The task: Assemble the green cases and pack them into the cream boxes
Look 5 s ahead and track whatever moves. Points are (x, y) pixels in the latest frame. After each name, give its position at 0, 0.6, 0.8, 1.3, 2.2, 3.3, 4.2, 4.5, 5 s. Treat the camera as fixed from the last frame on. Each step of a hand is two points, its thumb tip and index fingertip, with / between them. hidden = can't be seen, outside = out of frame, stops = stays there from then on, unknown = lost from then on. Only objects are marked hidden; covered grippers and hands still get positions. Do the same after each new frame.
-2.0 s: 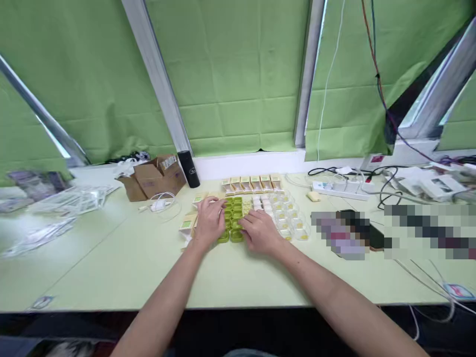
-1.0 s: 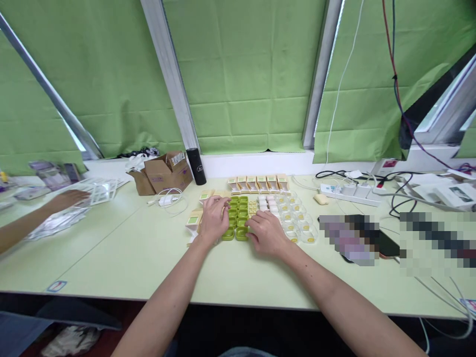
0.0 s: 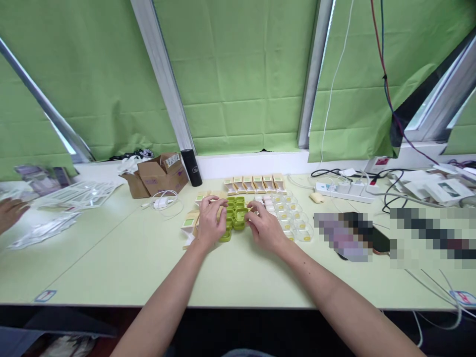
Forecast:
green plastic case shell: (241, 215) (249, 207) (249, 207) (248, 208) (245, 209) (245, 208) (248, 209) (246, 211) (234, 202)
left hand: (225, 210)/(228, 203) (243, 218)/(242, 200) (245, 217)/(246, 198) (244, 216)/(243, 201) (245, 216)/(241, 205) (243, 215)/(241, 202) (242, 218)/(244, 201) (243, 218)/(250, 205) (236, 209)/(229, 196)
right hand: (251, 220)/(245, 221) (258, 213)/(250, 208) (256, 214)/(253, 201) (255, 215)/(254, 201) (254, 214)/(247, 206) (249, 218)/(246, 200) (249, 215)/(250, 205) (246, 215)/(248, 205) (253, 229)/(251, 230)

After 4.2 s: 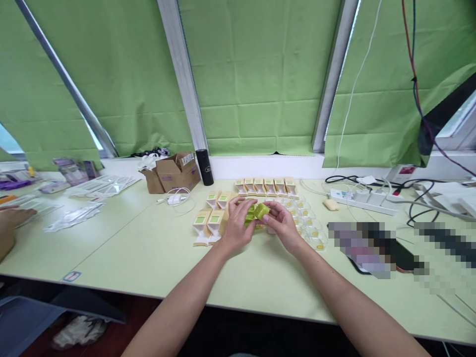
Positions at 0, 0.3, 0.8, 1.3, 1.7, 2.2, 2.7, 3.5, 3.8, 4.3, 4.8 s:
green plastic case shell: (261, 210) (259, 212) (247, 202) (247, 202) (248, 202) (249, 204) (254, 208) (255, 209) (257, 210) (258, 214) (258, 216)
left hand: (255, 218)/(258, 202) (256, 219)/(264, 206) (249, 209)/(243, 195) (250, 209)/(243, 196) (251, 209)/(244, 196) (251, 211)/(246, 197) (255, 215)/(251, 201) (256, 216)/(253, 201) (256, 218)/(255, 202) (259, 222)/(259, 207) (261, 224)/(262, 210)
right hand: (263, 216)/(264, 206) (260, 216)/(262, 206) (265, 230)/(262, 231) (268, 235)/(262, 234) (266, 224)/(261, 228) (268, 208)/(266, 206) (276, 201)/(275, 209) (266, 209)/(270, 206) (267, 212)/(267, 208) (266, 216)/(259, 215) (266, 216)/(262, 217)

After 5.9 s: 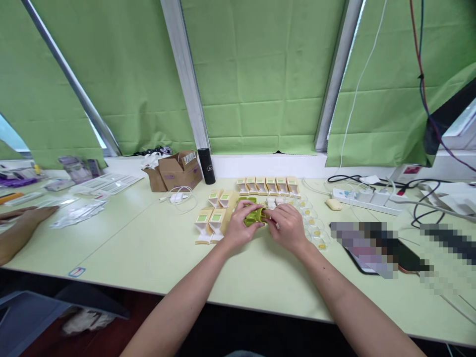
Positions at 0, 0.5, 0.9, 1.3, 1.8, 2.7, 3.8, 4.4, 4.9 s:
left hand: (262, 223)/(263, 207) (263, 220)/(260, 203) (259, 211)/(258, 211) (262, 212)/(258, 213) (261, 212)/(257, 213) (260, 212)/(256, 213) (258, 209)/(254, 211) (262, 219)/(260, 201) (263, 218)/(261, 203)
right hand: (268, 216)/(263, 216) (268, 220)/(261, 204) (267, 218)/(264, 205) (267, 219)/(263, 206) (266, 219)/(262, 206) (265, 219)/(263, 206) (268, 218)/(266, 203) (268, 216)/(268, 201) (268, 218)/(260, 212)

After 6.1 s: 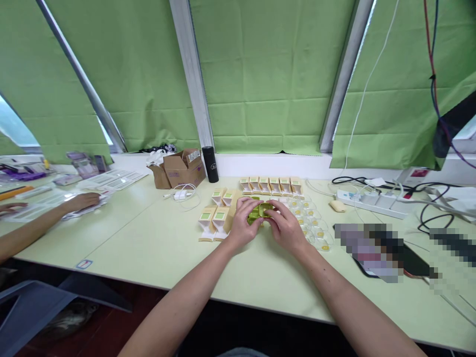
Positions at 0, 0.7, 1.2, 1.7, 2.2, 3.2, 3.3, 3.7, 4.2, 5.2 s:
green plastic case shell: (266, 210) (266, 210) (266, 208) (265, 207) (267, 207) (253, 203) (252, 203) (252, 203) (253, 203) (256, 207)
white plastic inner piece: hidden hidden hidden hidden hidden (276, 227) (276, 227) (276, 227) (271, 213) (278, 206)
left hand: (265, 217)/(264, 203) (264, 217)/(265, 202) (262, 213)/(263, 202) (261, 210)/(260, 206) (262, 211)/(259, 200) (258, 212)/(247, 198) (257, 212)/(247, 198) (257, 212)/(247, 198) (258, 213)/(247, 198) (263, 217)/(252, 201)
right hand: (270, 218)/(262, 213) (270, 217)/(261, 211) (270, 212)/(268, 203) (268, 215)/(269, 203) (268, 214)/(270, 202) (282, 219)/(278, 219) (279, 224)/(278, 221) (275, 233)/(275, 229) (271, 210)/(273, 213) (274, 211)/(276, 201)

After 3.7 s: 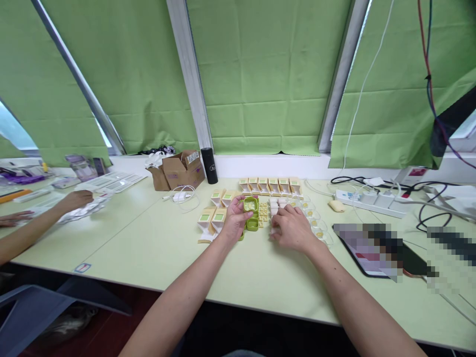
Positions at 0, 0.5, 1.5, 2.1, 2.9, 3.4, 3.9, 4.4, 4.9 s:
green plastic case shell: (251, 204) (251, 204) (255, 208) (255, 208) (261, 211) stops
white plastic inner piece: (274, 228) (269, 214) (276, 206) (274, 207) (268, 212) stops
left hand: (255, 213)/(245, 198) (256, 214)/(245, 199) (261, 218)/(250, 202) (261, 218)/(253, 202) (263, 220)/(262, 205) stops
right hand: (274, 234)/(274, 230) (270, 211)/(271, 214) (272, 212)/(275, 202) (273, 205)/(271, 203) (267, 208)/(264, 214) (267, 209)/(266, 217) (268, 208)/(266, 215) (268, 207)/(267, 216) (267, 210)/(264, 205)

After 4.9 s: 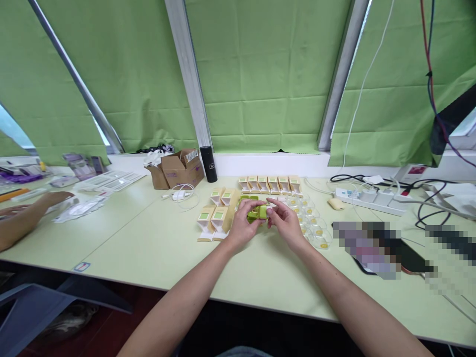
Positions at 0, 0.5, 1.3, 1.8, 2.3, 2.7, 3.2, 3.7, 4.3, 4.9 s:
left hand: (262, 219)/(264, 205) (266, 217)/(267, 199) (262, 209)/(262, 199) (264, 213)/(266, 203) stops

